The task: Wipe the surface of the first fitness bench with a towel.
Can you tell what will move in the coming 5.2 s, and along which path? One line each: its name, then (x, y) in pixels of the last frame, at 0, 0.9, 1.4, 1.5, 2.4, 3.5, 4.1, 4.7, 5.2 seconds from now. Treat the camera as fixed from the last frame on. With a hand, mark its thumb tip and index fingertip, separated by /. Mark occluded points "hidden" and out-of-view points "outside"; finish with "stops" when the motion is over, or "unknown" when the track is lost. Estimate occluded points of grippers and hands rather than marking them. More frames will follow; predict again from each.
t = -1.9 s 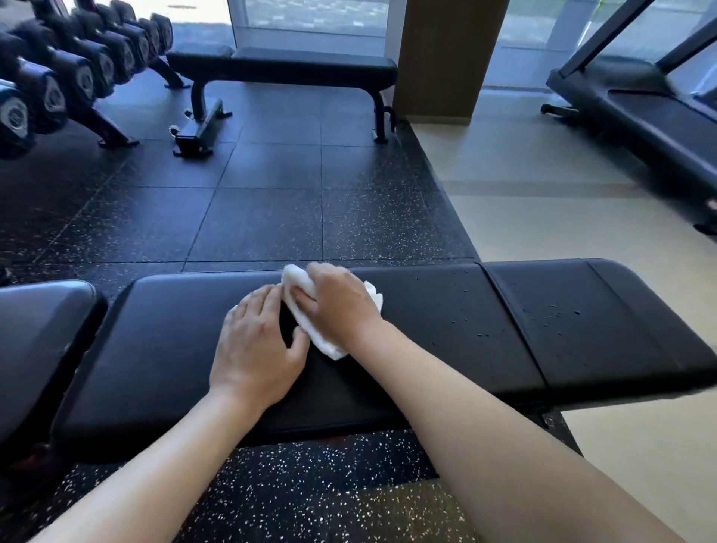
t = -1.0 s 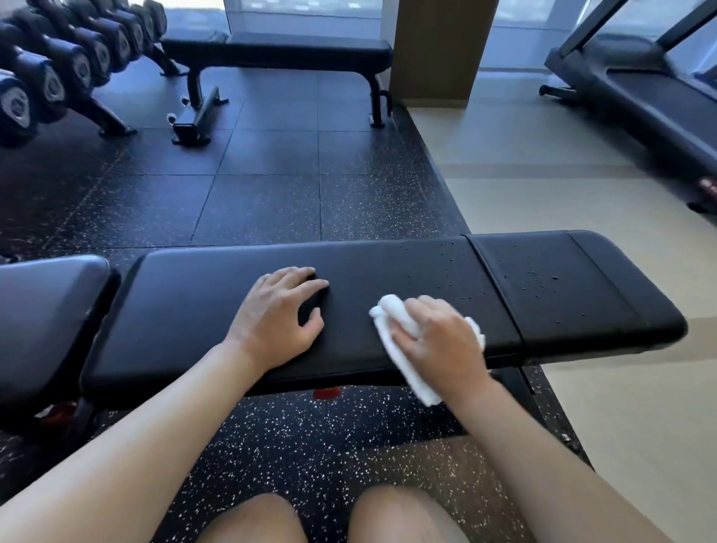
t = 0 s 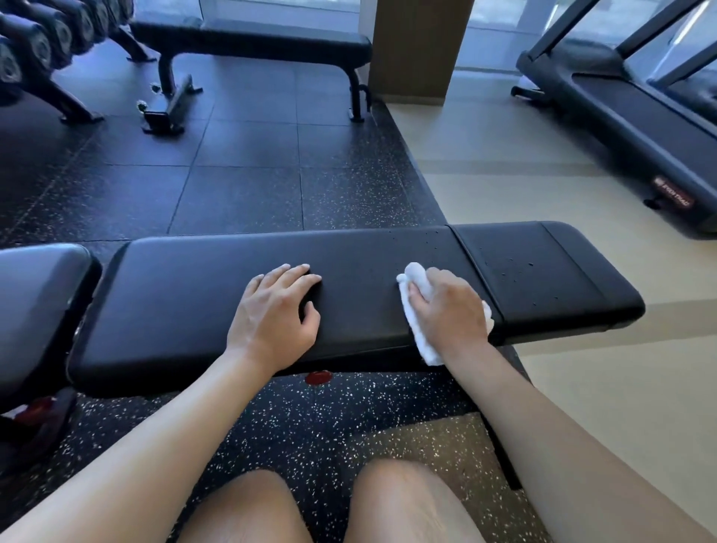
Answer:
white towel: (428, 313) (387, 306) (350, 236) (354, 259) (336, 275) (422, 266) (448, 314) (397, 250) (423, 237)
left hand: (309, 306)/(314, 280) (311, 287)/(305, 261) (310, 286)/(305, 262) (310, 287)/(304, 262) (305, 280)/(296, 253) (364, 288)/(362, 265) (362, 292)/(359, 269) (366, 284)/(356, 261) (367, 281)/(354, 261)
right hand: (415, 281)/(431, 300) (371, 280)/(395, 295) (344, 215)/(353, 229) (344, 234)/(357, 247) (322, 245)/(339, 260) (415, 237)/(427, 255) (447, 303)/(464, 310) (392, 228)/(402, 234) (419, 215)/(426, 224)

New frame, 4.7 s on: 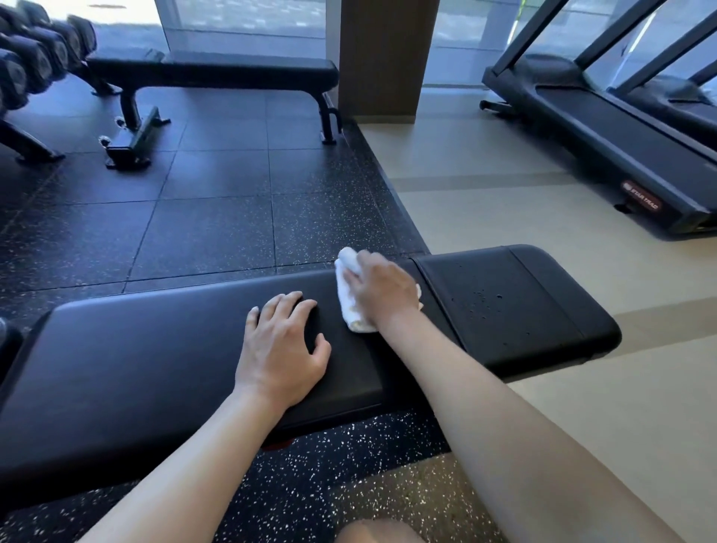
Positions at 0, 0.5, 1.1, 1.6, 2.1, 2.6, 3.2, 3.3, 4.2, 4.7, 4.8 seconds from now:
white towel: (357, 291) (386, 273) (389, 279) (331, 302) (342, 282) (341, 271) (318, 269) (359, 254) (370, 261) (164, 288) (164, 285)
left hand: (321, 337)/(311, 308) (321, 334)/(310, 309) (319, 336)/(309, 318) (315, 339)/(304, 317) (319, 344)/(305, 315) (313, 345)/(300, 318) (314, 346)/(302, 319) (315, 349)/(304, 321) (322, 350)/(310, 319) (97, 335)/(53, 314) (109, 325)/(64, 312)
right hand: (349, 269)/(362, 274) (379, 252)/(388, 259) (385, 257)/(395, 265) (325, 285)/(341, 290) (340, 264)/(348, 272) (337, 259)/(348, 261) (312, 252)/(322, 260) (350, 242)/(359, 250) (364, 251)/(375, 258) (162, 271)/(170, 278) (161, 267)/(171, 282)

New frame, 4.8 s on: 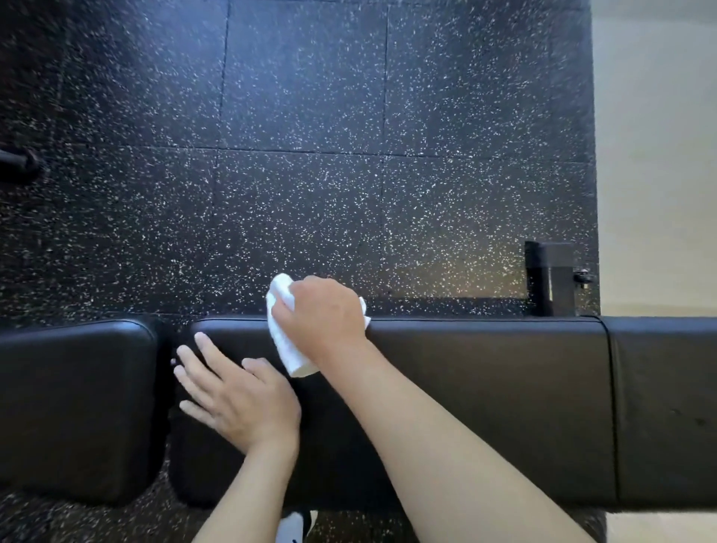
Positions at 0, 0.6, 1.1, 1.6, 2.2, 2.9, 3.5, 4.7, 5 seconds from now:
white towel: (296, 325) (354, 318) (514, 321) (294, 323) (508, 326) (539, 321) (312, 325) (440, 441) (540, 514)
left hand: (249, 367)/(204, 341) (256, 355)/(202, 340) (256, 363)/(201, 346) (258, 361)/(204, 345) (253, 361)/(201, 346) (253, 361)/(200, 346) (264, 382)/(218, 348) (362, 446)/(391, 413) (489, 459)/(530, 441)
right hand: (290, 298)/(301, 316) (348, 288)/(365, 303) (509, 293)/(522, 319) (284, 297)/(301, 311) (497, 288)/(519, 317) (523, 281)/(554, 317) (295, 289)/(321, 315) (449, 404)/(465, 424) (560, 495)/(568, 518)

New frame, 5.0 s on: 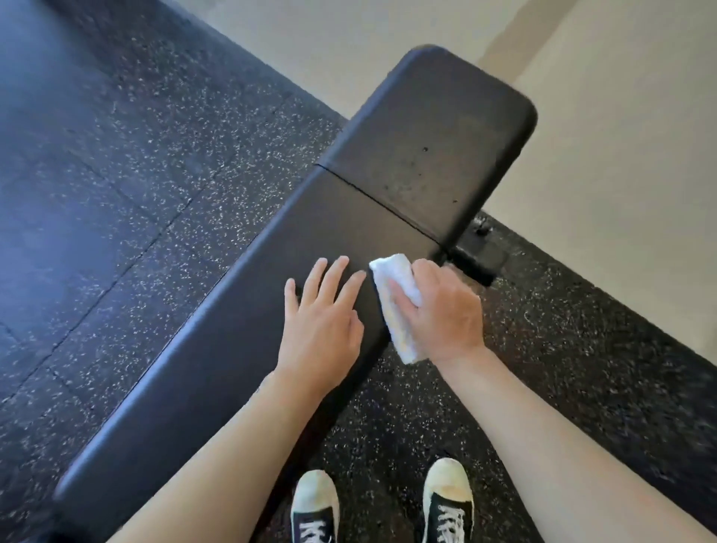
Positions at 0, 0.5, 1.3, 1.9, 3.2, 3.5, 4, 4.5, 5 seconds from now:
white towel: (403, 306) (403, 332) (395, 334) (391, 341) (427, 285) (339, 410) (342, 398) (301, 458) outside
left hand: (346, 313)/(354, 273) (370, 283)/(379, 242) (368, 284)/(379, 241) (369, 282)/(381, 241) (370, 280)/(382, 239) (372, 278)/(385, 239) (266, 405)/(293, 360) (244, 436)/(273, 389) (242, 439)/(271, 393)
right hand: (397, 281)/(419, 288) (429, 311)/(416, 323) (427, 314)/(411, 312) (414, 318)/(404, 321) (453, 265)/(436, 270) (369, 384)/(355, 379) (369, 381)/(362, 373) (327, 441)/(320, 430) outside/(253, 529)

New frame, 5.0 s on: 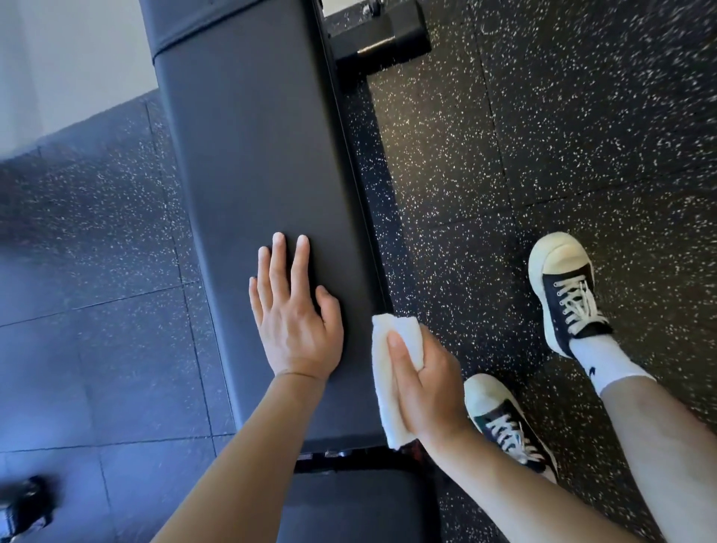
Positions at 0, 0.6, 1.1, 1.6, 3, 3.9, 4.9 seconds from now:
white towel: (395, 374) (325, 136) (288, 22) (253, 8) (184, 36) outside outside
left hand: (316, 292)/(298, 241) (264, 211)/(249, 185) (206, 85)/(174, 78) (210, 81)/(178, 82) (223, 72)/(184, 91) stops
right hand: (397, 333)/(393, 337) (309, 97)/(333, 111) outside outside (149, 38)/(166, 32) outside outside

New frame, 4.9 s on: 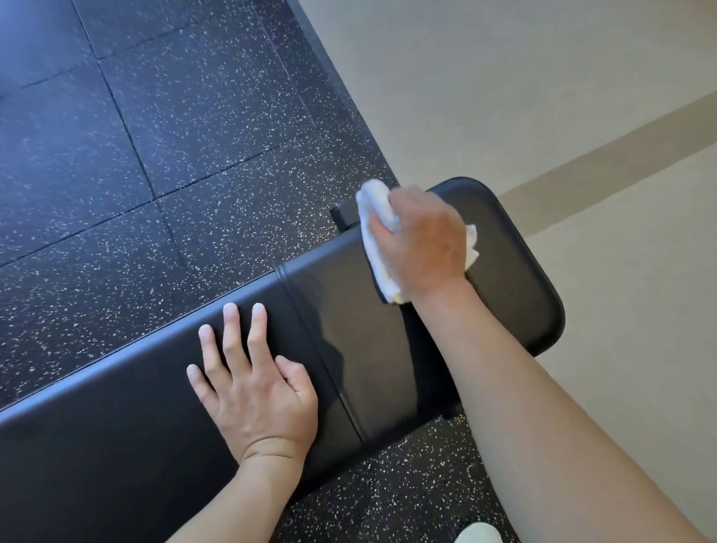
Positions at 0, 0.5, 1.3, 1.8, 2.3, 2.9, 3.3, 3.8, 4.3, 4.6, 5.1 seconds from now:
white towel: (391, 241) (402, 374) (390, 387) (368, 246) (357, 411) (319, 343) (369, 386) (372, 360) (444, 344) (416, 434) (481, 391)
left hand: (278, 363)/(252, 313) (280, 361)/(253, 311) (280, 362)/(253, 311) (278, 360)/(252, 310) (278, 361)/(256, 312) (280, 362)/(256, 311) (280, 360)/(254, 310) (273, 362)/(248, 310) (274, 356)/(254, 306) (324, 414)/(336, 356) (396, 372)/(429, 337)
right hand: (382, 208)/(394, 223) (399, 332)/(411, 358) (390, 345)/(402, 373) (360, 214)/(375, 231) (343, 364)/(365, 393) (310, 302)/(317, 317) (361, 336)/(378, 367) (376, 317)/(385, 342) (456, 310)/(472, 336) (441, 407)/(443, 454) (518, 379)/(494, 385)

